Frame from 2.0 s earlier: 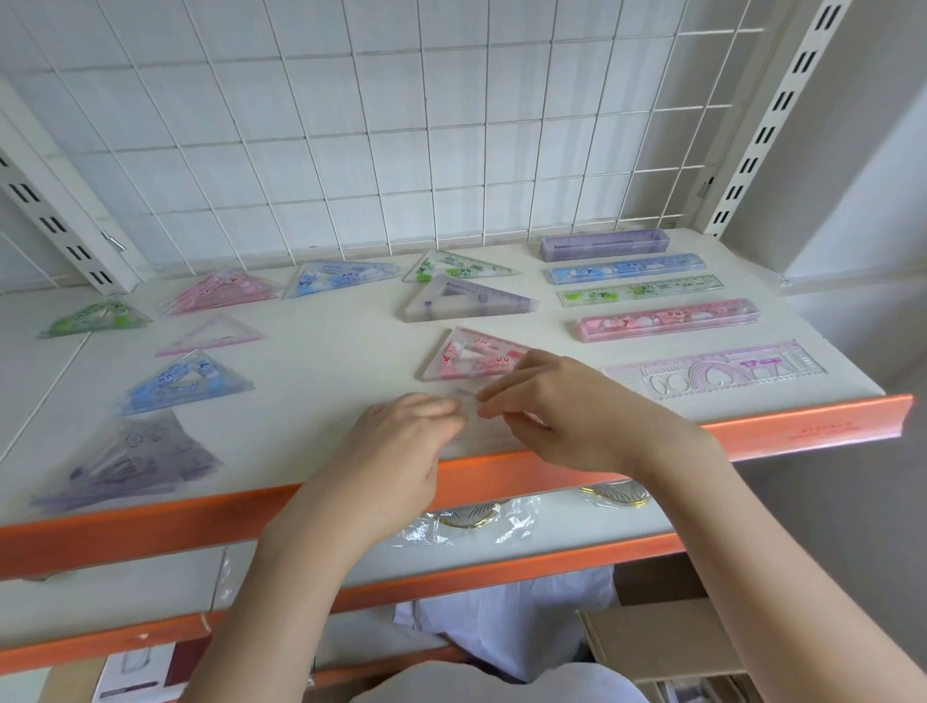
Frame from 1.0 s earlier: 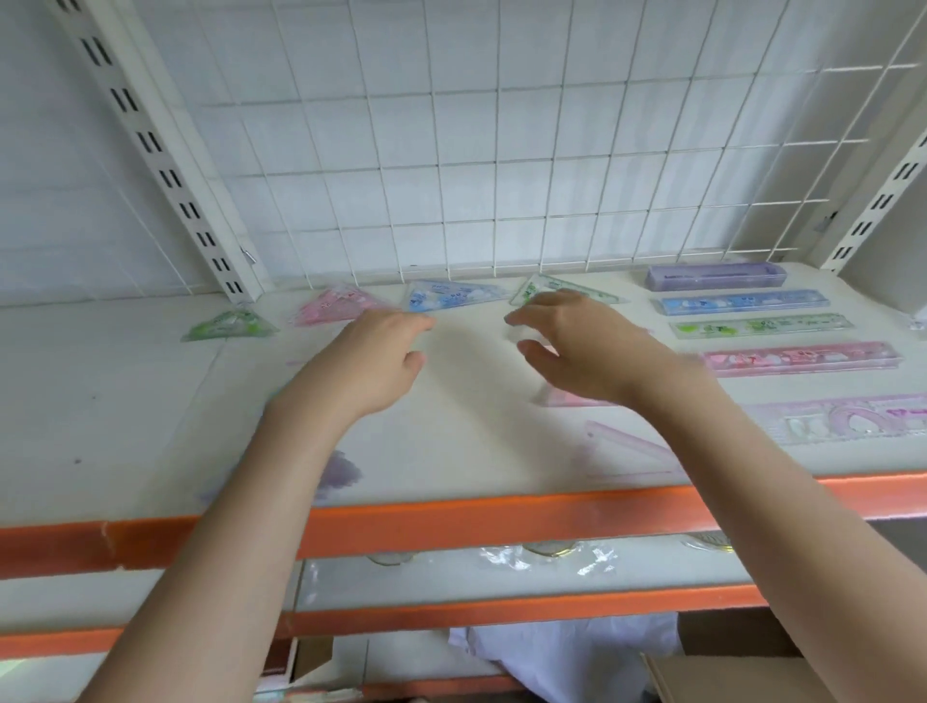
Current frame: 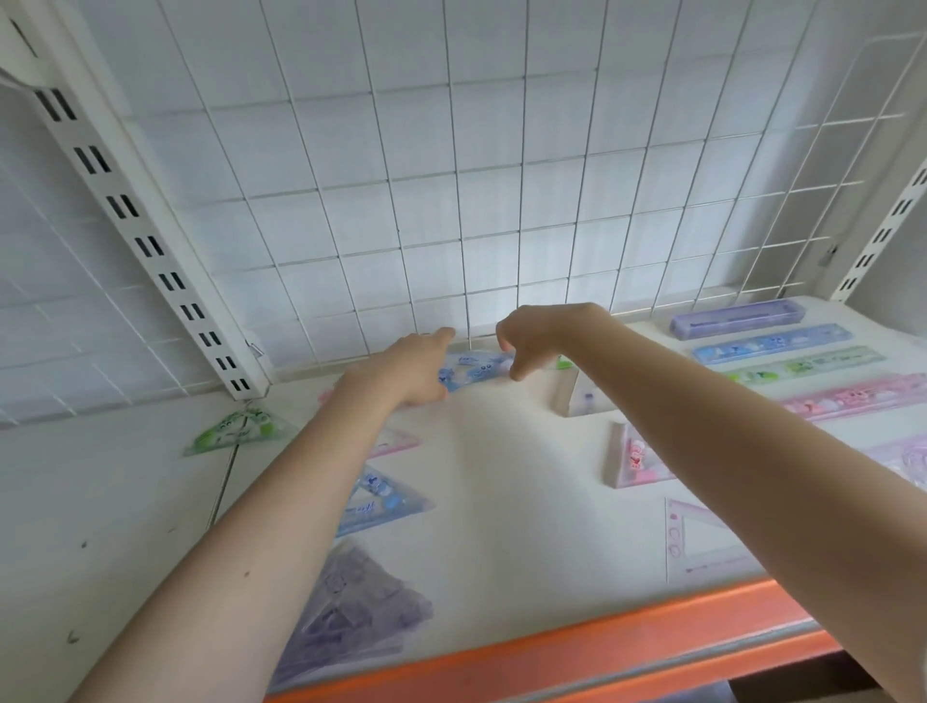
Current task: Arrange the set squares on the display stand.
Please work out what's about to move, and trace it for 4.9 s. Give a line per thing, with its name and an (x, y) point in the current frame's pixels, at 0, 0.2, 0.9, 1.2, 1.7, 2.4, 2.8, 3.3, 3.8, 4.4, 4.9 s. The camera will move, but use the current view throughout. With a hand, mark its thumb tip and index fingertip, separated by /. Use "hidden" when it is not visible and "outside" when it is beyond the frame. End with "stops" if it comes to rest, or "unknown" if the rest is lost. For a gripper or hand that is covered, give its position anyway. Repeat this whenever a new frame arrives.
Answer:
stack of long blue patterned set squares: (471, 370) (471, 368) (473, 369) (476, 368) (469, 368) (460, 373) (452, 374) (476, 369) (484, 369) (481, 369) (472, 369)
left hand: (441, 386)/(448, 328) (439, 380)/(451, 322) (430, 379)/(434, 334) (442, 382)/(444, 341) (432, 378)/(431, 358) (428, 380)/(420, 367) (417, 376)/(415, 373) (459, 374)/(457, 349) (473, 369)/(472, 359) (470, 370)/(469, 363) (467, 376)/(463, 369)
right hand: (516, 376)/(517, 357) (514, 375)/(506, 353) (520, 356)/(514, 339) (538, 358)/(532, 346) (515, 374)/(510, 361) (469, 380)/(458, 365) (466, 382)/(458, 371) (504, 370)/(497, 342) (522, 373)/(517, 357) (557, 352)/(555, 347) (576, 342)/(574, 336)

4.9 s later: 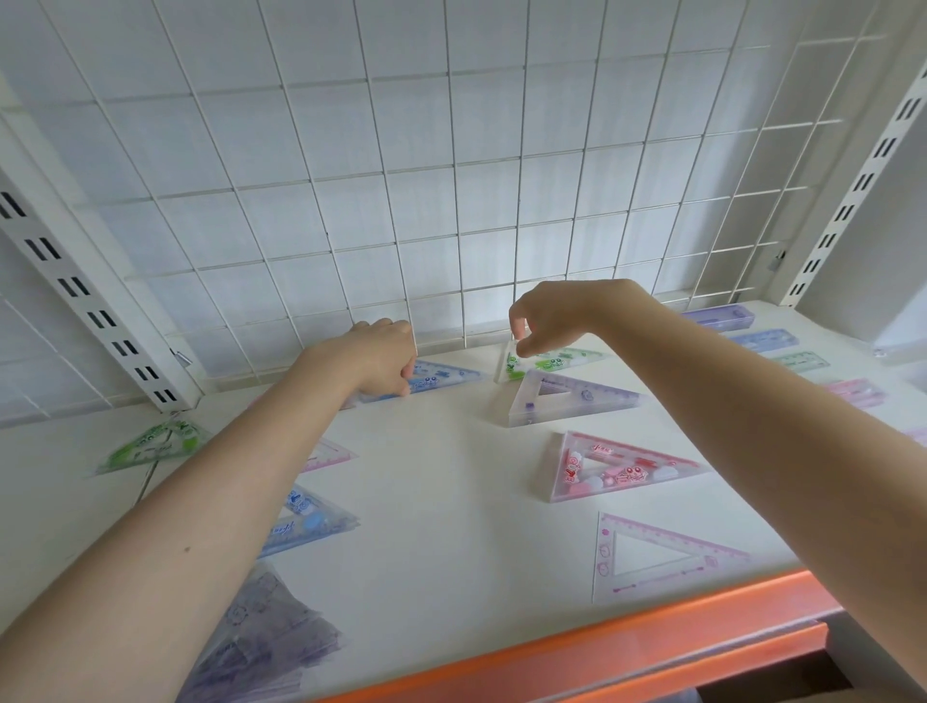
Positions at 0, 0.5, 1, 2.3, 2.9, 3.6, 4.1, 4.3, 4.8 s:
stack of pink patterned isosceles set squares: (283, 400) (283, 400) (283, 400) (283, 400) (314, 394) stops
left hand: (411, 385)/(408, 377) (410, 388)/(407, 379) (494, 369)/(491, 338) (343, 364)/(343, 344) (246, 438)/(254, 367) (236, 422)/(254, 376) (253, 420)/(269, 372) (237, 423)/(249, 386) (256, 416)/(250, 408)
right hand: (520, 350)/(520, 343) (529, 353)/(528, 344) (588, 352)/(576, 333) (460, 343)/(462, 342) (335, 413)/(341, 379) (318, 410)/(333, 384) (314, 412)/(315, 395) (334, 409)/(335, 393) (326, 407)/(327, 393)

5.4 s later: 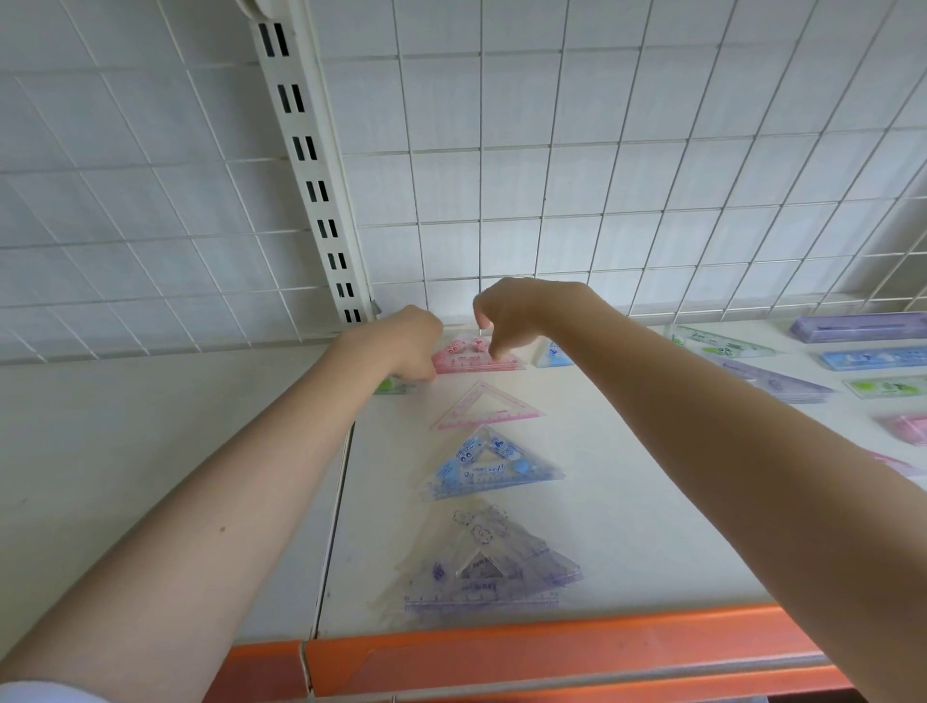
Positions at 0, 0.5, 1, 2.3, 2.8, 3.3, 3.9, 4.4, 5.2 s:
left hand: (428, 367)/(424, 346) (415, 364)/(415, 361) (399, 355)/(394, 371) (397, 357)/(393, 375) (400, 357)/(397, 370) (398, 351)/(396, 371) (395, 352)/(394, 370) (394, 387)/(455, 373) (421, 418)/(432, 394)
right hand: (494, 354)/(490, 327) (477, 364)/(476, 347) (481, 362)/(484, 347) (535, 353)/(548, 348) (534, 353)/(545, 349) (533, 355)/(543, 350) (532, 359)/(543, 356) (514, 384)/(494, 386) (524, 392)/(510, 374)

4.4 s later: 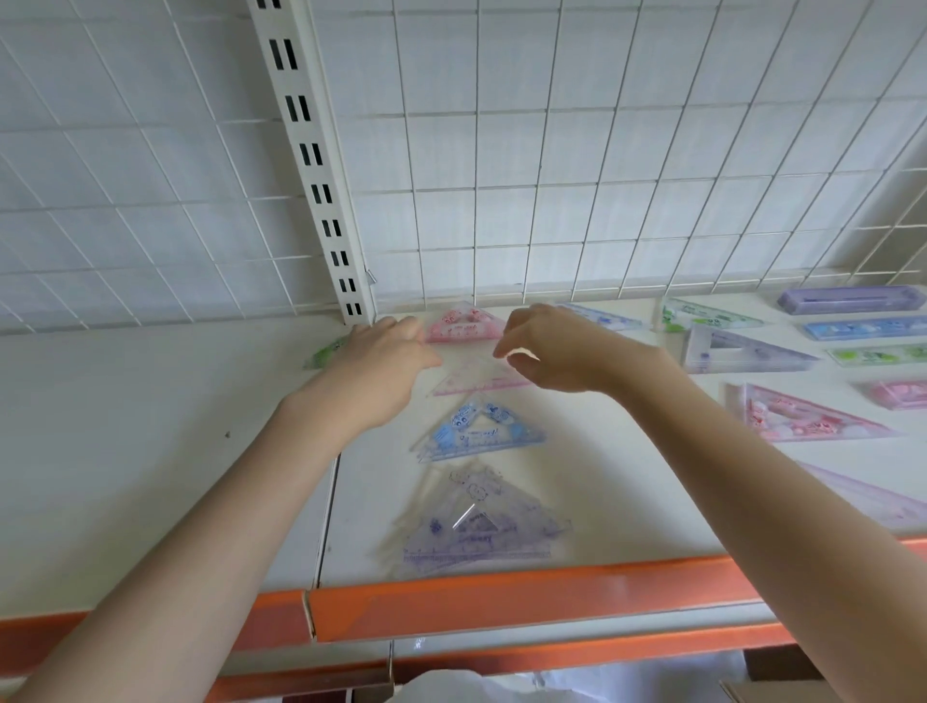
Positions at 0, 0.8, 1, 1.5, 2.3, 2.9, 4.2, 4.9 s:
left hand: (390, 355)/(450, 342) (417, 385)/(428, 362) (422, 428)/(413, 408) (427, 438)/(417, 448) (433, 436)/(420, 441) (412, 427)/(416, 422) (424, 430)/(411, 418) (465, 545)/(443, 490)
right hand: (509, 353)/(489, 355) (519, 360)/(505, 343) (533, 400)/(523, 382) (527, 431)/(528, 413) (544, 429)/(537, 415) (554, 420)/(562, 418) (567, 416)/(562, 410) (502, 545)/(494, 472)

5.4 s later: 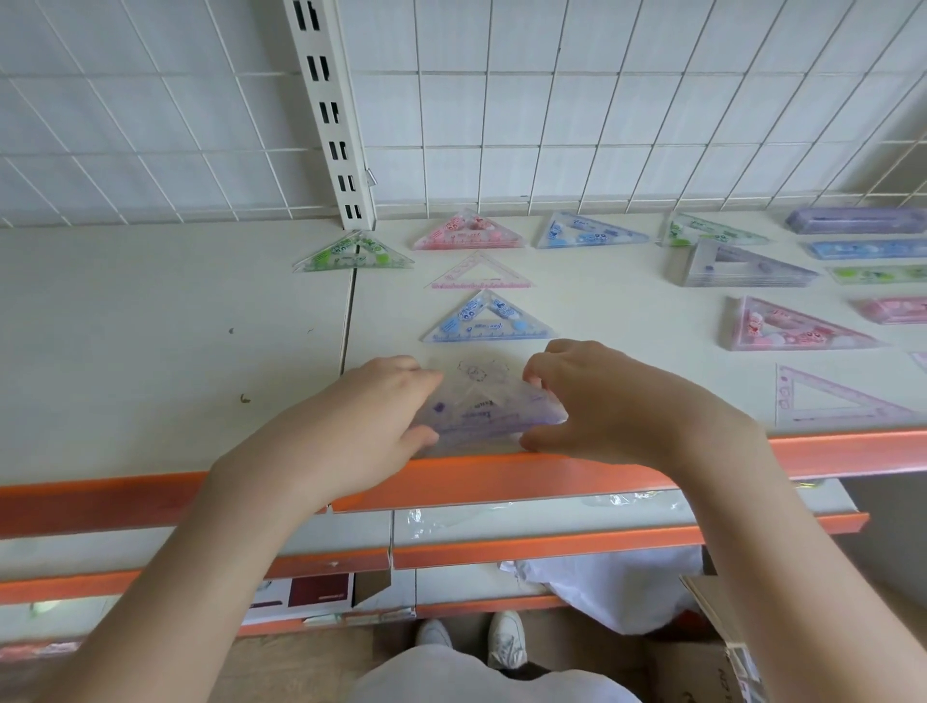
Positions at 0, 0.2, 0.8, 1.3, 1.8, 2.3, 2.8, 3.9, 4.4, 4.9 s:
stack of translucent purple isosceles set squares: (485, 403) (487, 401) (494, 397) (494, 397) (497, 398) (499, 395) (496, 396) (502, 392) (478, 398) (477, 398)
left hand: (451, 426)/(433, 409) (461, 437)/(437, 403) (469, 418)/(471, 376) (465, 423)/(440, 395) (452, 425)/(424, 412) (434, 418)/(408, 422) (412, 425)/(392, 439) (414, 417)/(389, 431) (434, 423)/(409, 428) (442, 417)/(431, 418)
right hand: (513, 425)/(524, 386) (519, 417)/(536, 386) (513, 421)/(526, 392) (546, 412)/(549, 392) (567, 411)/(567, 396) (577, 399)/(578, 394) (591, 398)/(590, 399) (591, 404)/(591, 387) (501, 400)/(497, 377) (503, 397)/(500, 378)

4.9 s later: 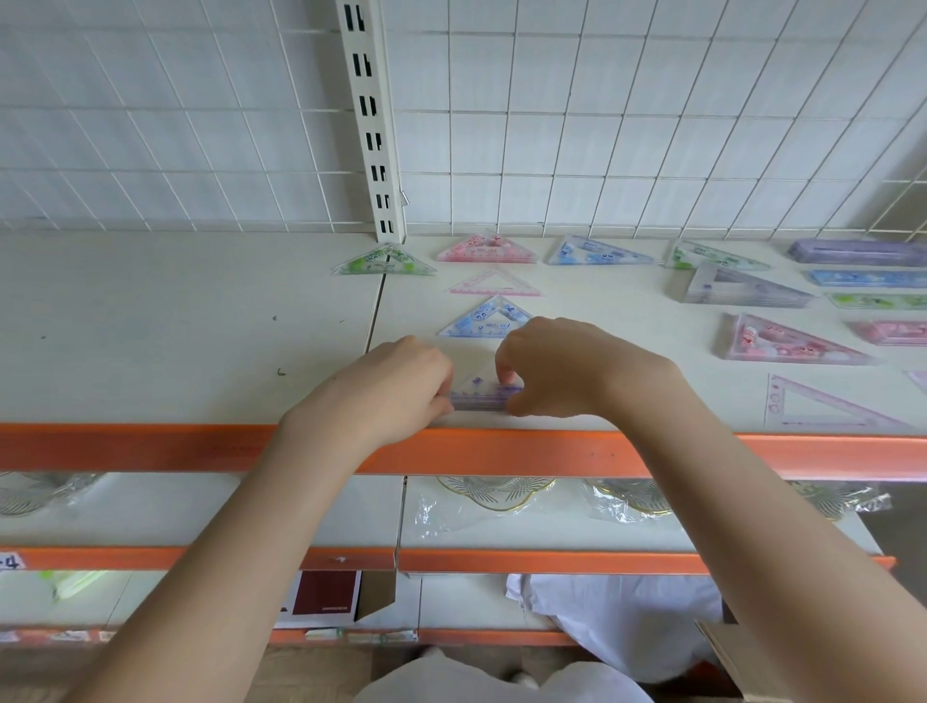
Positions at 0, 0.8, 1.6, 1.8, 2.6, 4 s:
stack of translucent purple isosceles set squares: (484, 388) (486, 387) (506, 383) (505, 383) (513, 391) (513, 391)
left hand: (450, 398)/(441, 399) (451, 398)/(436, 403) (446, 397)/(433, 406) (446, 398)/(431, 408) (346, 269)/(339, 249) (331, 265)/(327, 271)
right hand: (505, 382)/(505, 368) (496, 401)/(493, 369) (577, 395)/(582, 392) (577, 394)/(585, 392) (444, 259)/(456, 244) (437, 253)/(445, 253)

